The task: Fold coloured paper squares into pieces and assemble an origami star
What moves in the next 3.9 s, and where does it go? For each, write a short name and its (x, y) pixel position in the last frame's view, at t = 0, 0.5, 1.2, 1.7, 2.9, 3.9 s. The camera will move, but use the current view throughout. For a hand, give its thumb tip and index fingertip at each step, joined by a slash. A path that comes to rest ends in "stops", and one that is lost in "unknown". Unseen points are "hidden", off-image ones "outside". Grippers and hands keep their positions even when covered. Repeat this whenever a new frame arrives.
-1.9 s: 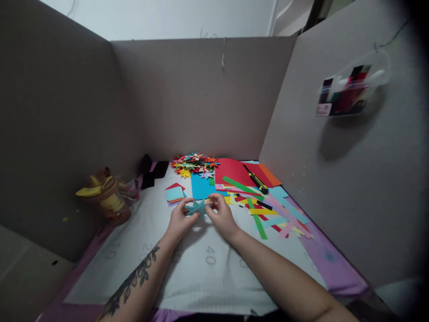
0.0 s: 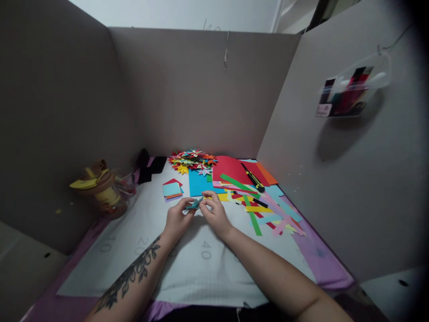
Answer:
right hand: (202, 204)/(199, 208) (200, 207)/(199, 206) (201, 206)/(199, 207) (202, 205)/(205, 194) (202, 207)/(199, 207) (201, 205)/(199, 209)

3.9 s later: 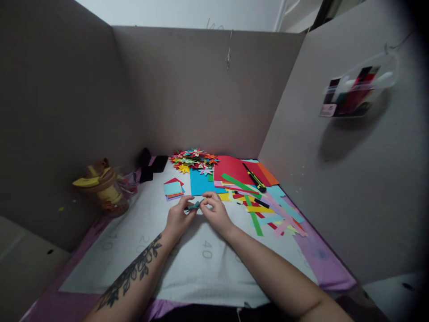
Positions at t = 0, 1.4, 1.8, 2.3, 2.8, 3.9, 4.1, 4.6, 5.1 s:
right hand: (202, 204)/(201, 208) (201, 204)/(201, 206) (202, 205)/(205, 196) (201, 205)/(205, 194) (204, 206)/(201, 205) (202, 207)/(200, 208) (201, 206)/(199, 208) (201, 206)/(196, 209) (202, 206)/(204, 197)

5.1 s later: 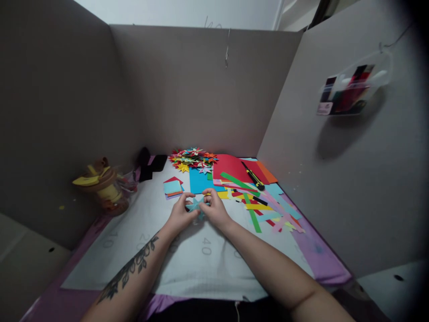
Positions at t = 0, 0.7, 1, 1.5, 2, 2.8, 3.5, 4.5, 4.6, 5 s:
left hand: (198, 211)/(195, 198) (196, 205)/(191, 195) (195, 205)/(192, 198) (194, 206)/(192, 197) (194, 208)/(193, 198) (193, 208)/(194, 198) (194, 207)/(199, 204) (193, 205)/(194, 204) (193, 206)/(195, 204) (193, 208)/(197, 209)
right hand: (201, 204)/(203, 195) (204, 203)/(205, 194) (203, 204)/(200, 200) (201, 206)/(198, 204) (201, 206)/(199, 206) (199, 207)/(196, 206) (202, 204)/(196, 204) (203, 204)/(196, 200) (202, 204)/(195, 200) (200, 205)/(196, 205)

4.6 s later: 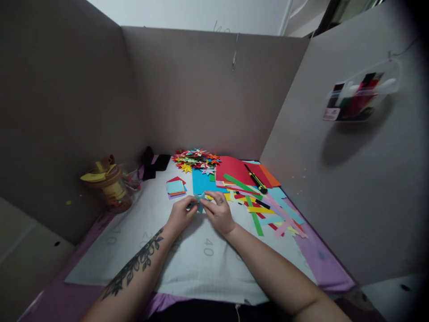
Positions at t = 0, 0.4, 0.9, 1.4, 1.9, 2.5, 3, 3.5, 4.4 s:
left hand: (196, 206)/(198, 205) (197, 209)/(200, 209) (198, 207)/(196, 198) (198, 203)/(194, 196) (199, 204)/(193, 197) (201, 205)/(195, 197) (189, 192)/(191, 191) (195, 200)/(189, 193) (198, 205)/(193, 197)
right hand: (206, 205)/(199, 201) (204, 206)/(199, 206) (204, 205)/(203, 200) (203, 204)/(207, 194) (204, 204)/(207, 196) (203, 207)/(206, 197) (204, 201)/(207, 202) (211, 200)/(206, 191) (201, 208)/(203, 197)

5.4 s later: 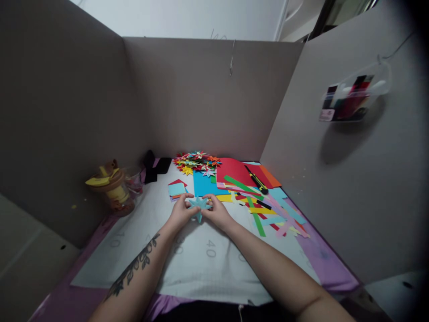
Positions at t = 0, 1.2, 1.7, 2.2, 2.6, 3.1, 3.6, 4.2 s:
light blue origami star: (199, 207) (216, 181) (218, 152) (213, 153) stops
right hand: (201, 211)/(203, 199) (217, 180)/(223, 177) (219, 157)/(223, 156) (207, 180)/(207, 179) (200, 204)/(199, 208) stops

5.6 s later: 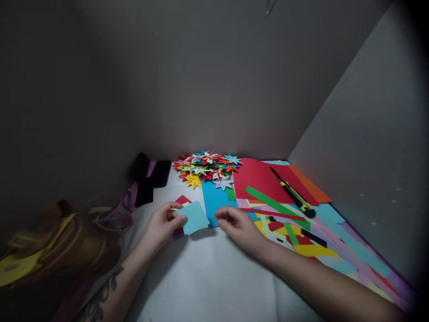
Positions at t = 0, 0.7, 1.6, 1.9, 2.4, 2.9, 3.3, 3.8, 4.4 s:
light blue paper square: (194, 217) (200, 217) (200, 221) (201, 223) (215, 203) (209, 233) (215, 242) (219, 248) (220, 239)
light blue paper square: hidden hidden hidden hidden (190, 220) (183, 214) stops
left hand: (187, 215)/(183, 209) (192, 219)/(188, 218) (190, 219)/(189, 219) (192, 223)/(193, 215) (184, 213)/(180, 202) (204, 228)/(199, 214) (210, 238)/(207, 224) (208, 246)/(216, 241) (218, 250)/(216, 248)
right hand: (218, 221)/(215, 219) (208, 234)/(206, 207) (208, 237)/(205, 216) (206, 238)/(200, 219) (217, 218)/(219, 198) (226, 237)/(210, 223) (230, 246)/(223, 248) (227, 248)/(225, 251) (229, 241)/(231, 248)

